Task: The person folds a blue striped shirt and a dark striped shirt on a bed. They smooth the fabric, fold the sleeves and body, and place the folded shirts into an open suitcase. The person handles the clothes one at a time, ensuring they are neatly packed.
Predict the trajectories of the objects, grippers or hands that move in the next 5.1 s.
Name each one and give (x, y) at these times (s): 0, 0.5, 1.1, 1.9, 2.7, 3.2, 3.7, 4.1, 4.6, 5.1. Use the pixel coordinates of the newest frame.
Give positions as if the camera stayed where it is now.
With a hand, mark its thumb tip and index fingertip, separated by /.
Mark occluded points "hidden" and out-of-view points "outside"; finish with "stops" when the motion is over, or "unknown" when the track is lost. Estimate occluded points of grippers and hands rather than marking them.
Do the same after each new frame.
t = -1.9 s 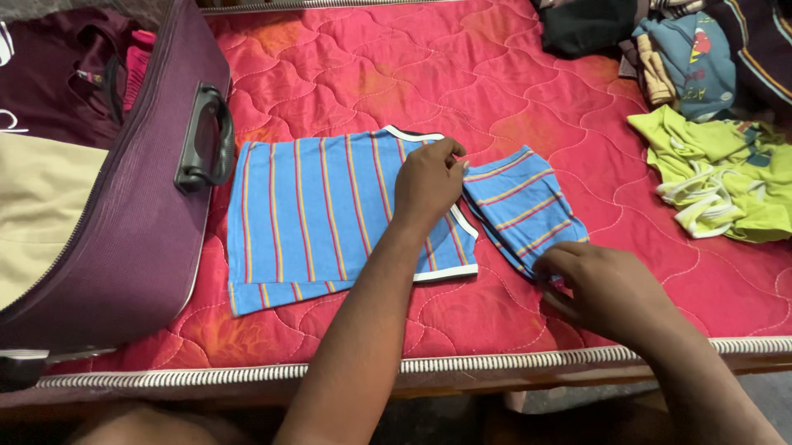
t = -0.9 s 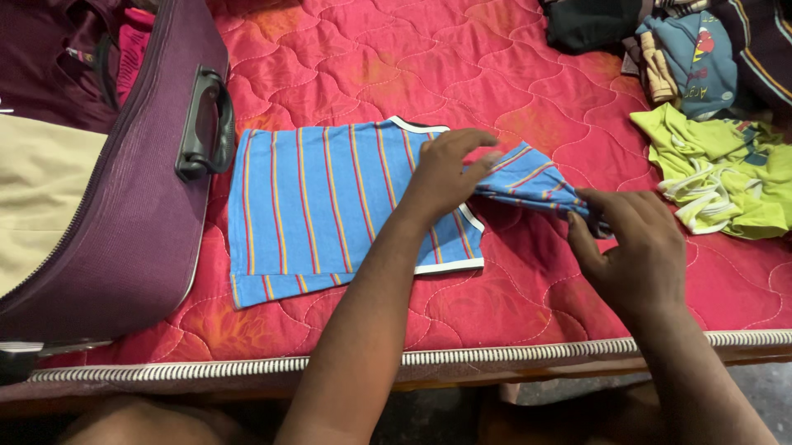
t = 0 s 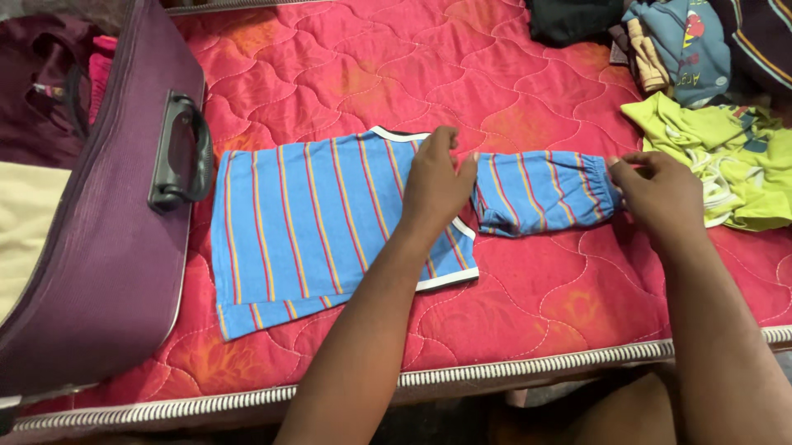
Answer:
blue striped shorts: (544, 192) (541, 190) (539, 188) (547, 192) (547, 192) (547, 192) (547, 192) (547, 192) (539, 201) (454, 190)
left hand: (477, 152)/(456, 127) (489, 223)/(497, 214) (522, 189)/(496, 181) (550, 199)/(528, 147) (558, 209)/(495, 152) (566, 196)/(505, 159) (548, 208)/(502, 162) (555, 206)/(496, 158) (338, 219)/(331, 198) (286, 235)/(290, 223)
right hand: (611, 166)/(618, 173) (609, 199)/(619, 187) (598, 174)/(605, 163) (563, 195)/(580, 160) (562, 188)/(575, 150) (562, 189)/(575, 151) (554, 188)/(571, 150) (578, 175)/(615, 178) (586, 179)/(609, 160) (517, 128)/(533, 65)

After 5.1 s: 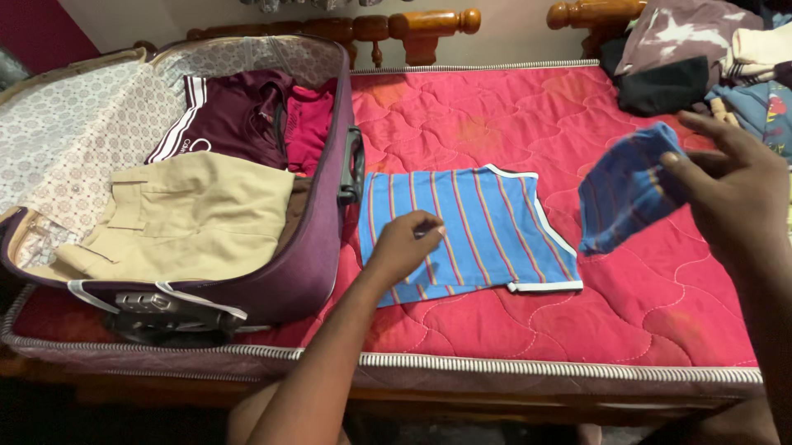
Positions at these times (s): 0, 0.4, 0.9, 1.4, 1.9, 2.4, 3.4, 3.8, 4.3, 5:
blue striped shorts: (634, 188) (486, 156) (500, 220) (501, 225) (502, 225) (494, 229) stops
left hand: (442, 232)/(440, 226) (432, 201)/(462, 215) (457, 198)/(442, 166) (464, 194)/(452, 165) (460, 179)/(454, 167) (496, 239)/(470, 196) (512, 274)/(455, 211) (412, 242)/(387, 225) (410, 265)/(380, 230) (420, 254)/(385, 222)
right hand: (666, 159)/(679, 119) (547, 129)/(560, 91) (544, 250)/(555, 203) (523, 250)/(538, 216) (523, 251)/(530, 222) (495, 216)/(498, 190) (460, 218)/(460, 191) (455, 224)/(460, 191) stops

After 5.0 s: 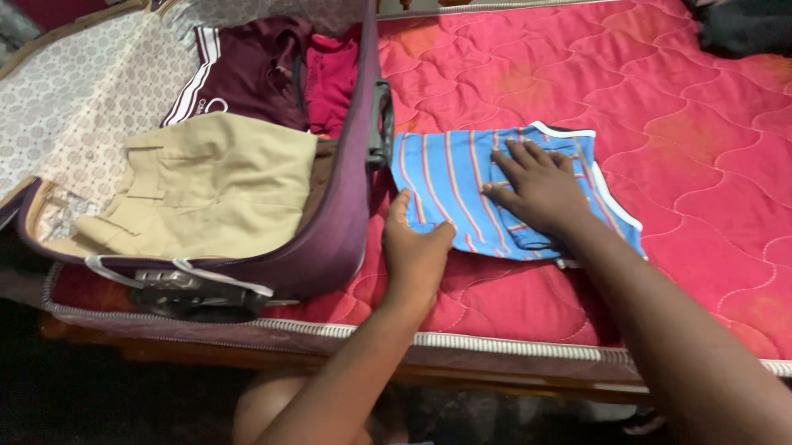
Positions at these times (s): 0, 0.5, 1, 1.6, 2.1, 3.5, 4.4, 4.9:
blue striped sleeveless shirt: (501, 195) (577, 195) (600, 192) (572, 194) (565, 201) (559, 223) stops
left hand: (449, 227)/(409, 190) (628, 241)/(633, 186) (670, 245)/(687, 216) (544, 260)/(547, 207) (519, 259)/(530, 228) (583, 298)/(583, 236) (586, 295)/(574, 242) (587, 297)/(577, 236)
right hand: (486, 192)/(497, 151) (713, 133)/(671, 136) (671, 198)/(669, 188) (626, 226)/(652, 228) (611, 244)/(622, 217) (568, 132)/(580, 141) (505, 124)/(511, 123) (477, 137)/(483, 125)

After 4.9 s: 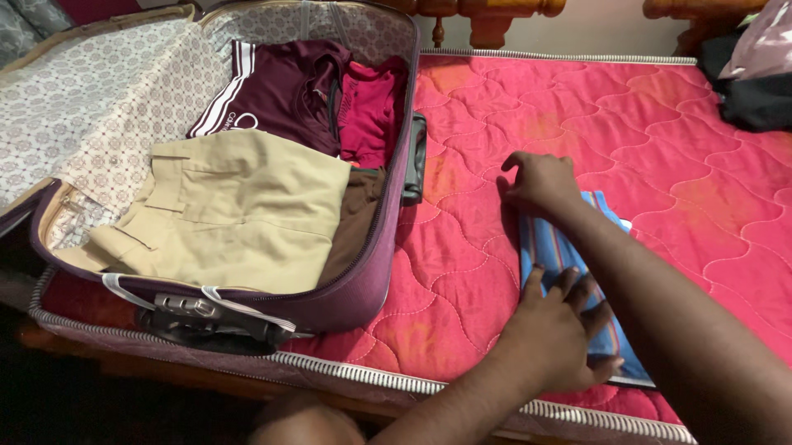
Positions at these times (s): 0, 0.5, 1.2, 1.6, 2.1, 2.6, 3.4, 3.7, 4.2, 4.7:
blue striped sleeveless shirt: (579, 282) (584, 284) (584, 284) (584, 284) (584, 284) (584, 284) (583, 281) (585, 280) (668, 229) (596, 269)
left hand: (615, 366)/(605, 299) (609, 366)/(597, 298) (611, 369)/(611, 305) (573, 306)/(567, 267) (555, 366)/(532, 266) (535, 343)/(531, 282) (489, 319)/(477, 260) (476, 313)/(456, 267) (474, 314)/(454, 275) (505, 311)/(506, 273)
right hand: (502, 183)/(508, 172) (505, 195)/(511, 185) (528, 227)/(532, 185) (557, 247)/(567, 203) (543, 318)/(565, 261) (609, 279)/(640, 255) (595, 304)/(591, 233) (609, 296)/(608, 225) (655, 242)/(643, 211) (572, 308)/(580, 273)

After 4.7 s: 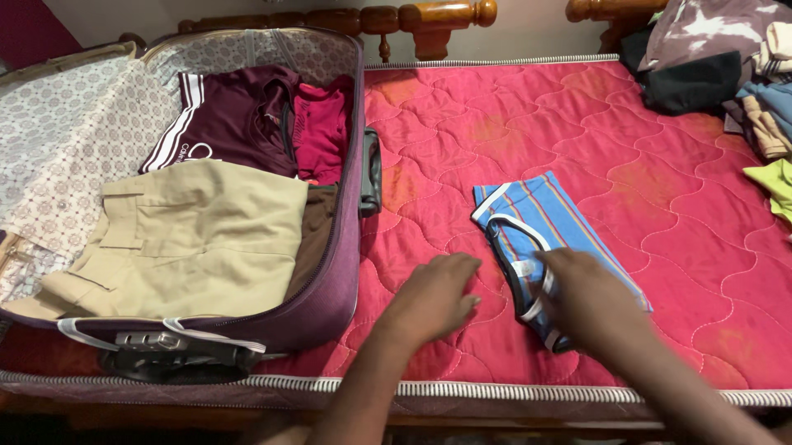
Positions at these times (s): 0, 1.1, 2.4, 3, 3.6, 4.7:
blue striped sleeveless shirt: (554, 253) (587, 259) (581, 260) (591, 256) stops
left hand: (476, 303)/(474, 267) (515, 187)/(509, 180) (512, 190)/(502, 177) (607, 319)/(620, 311) (584, 335)/(606, 315) (633, 340)/(637, 325)
right hand: (537, 293)/(541, 259) (599, 341)/(591, 316) (652, 313)/(654, 298) (666, 319)/(661, 306) (668, 324)/(667, 315) (661, 324)/(664, 302)

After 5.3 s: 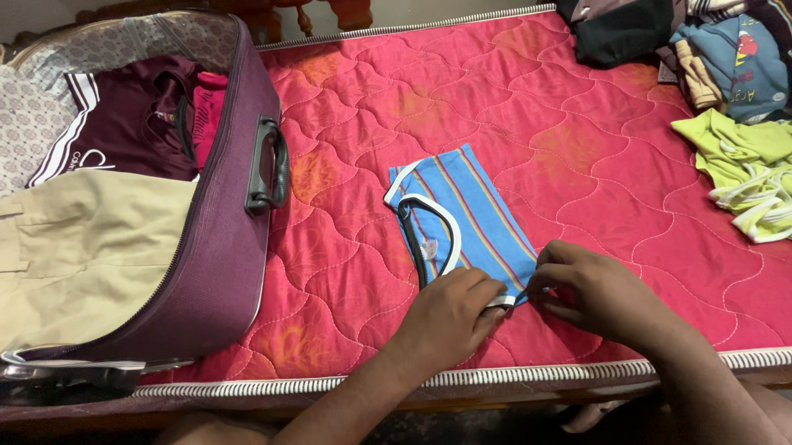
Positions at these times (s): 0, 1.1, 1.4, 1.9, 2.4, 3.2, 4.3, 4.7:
left hand: (500, 315)/(498, 299) (490, 306)/(493, 303) (501, 304)/(496, 300) (502, 312)/(506, 308) (500, 316)/(506, 312) (500, 314)/(507, 312) (515, 313)/(461, 229) (515, 314)/(457, 231)
right hand: (537, 304)/(531, 285) (545, 303)/(544, 290) (543, 304)/(544, 290) (549, 305)/(542, 290) (554, 306)/(553, 284) (559, 299)/(564, 282) (556, 304)/(556, 287) (535, 265)/(539, 255)

